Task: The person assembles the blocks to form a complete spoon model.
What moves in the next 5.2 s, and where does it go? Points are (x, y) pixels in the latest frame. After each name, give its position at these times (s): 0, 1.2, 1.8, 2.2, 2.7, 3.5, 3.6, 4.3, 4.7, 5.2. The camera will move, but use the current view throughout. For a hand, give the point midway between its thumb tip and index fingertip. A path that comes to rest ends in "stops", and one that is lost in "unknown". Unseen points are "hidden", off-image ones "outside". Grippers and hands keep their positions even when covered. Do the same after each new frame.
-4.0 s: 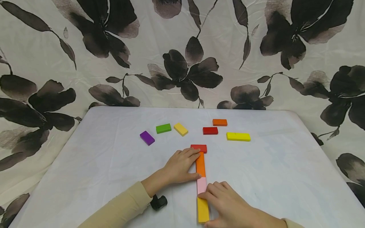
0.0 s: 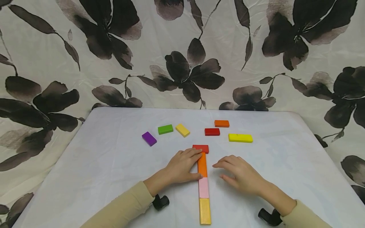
long bright yellow block: (241, 138) (241, 138) (240, 138) (240, 138) (240, 138) (235, 135) (233, 135) (218, 136) (209, 138) (204, 140)
right hand: (209, 172) (231, 136) (235, 135) (235, 137) (235, 137) (230, 135) (228, 135) (214, 136) (205, 138) (199, 140)

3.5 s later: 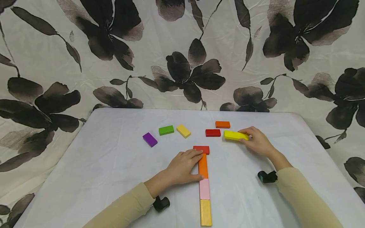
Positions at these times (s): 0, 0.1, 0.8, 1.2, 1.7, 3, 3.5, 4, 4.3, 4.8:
long bright yellow block: (236, 136) (234, 136) (219, 137) (210, 139) (205, 141) (201, 142) stops
right hand: (231, 135) (229, 135) (214, 137) (206, 139) (200, 141) (198, 142) (201, 142) (200, 142) (201, 142) (205, 133)

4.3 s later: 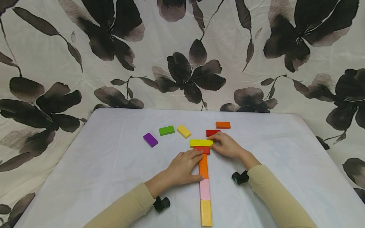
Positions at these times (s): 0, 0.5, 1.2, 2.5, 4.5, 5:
right hand: (201, 142) (205, 134) (207, 131) (206, 130) unknown

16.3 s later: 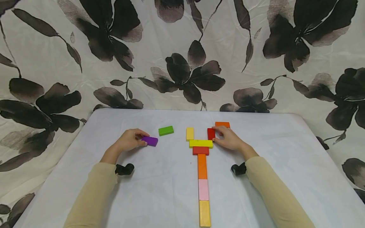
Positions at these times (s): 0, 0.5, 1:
small purple block: (149, 141) (151, 139) (161, 135)
left hand: (141, 140) (142, 138) (151, 135)

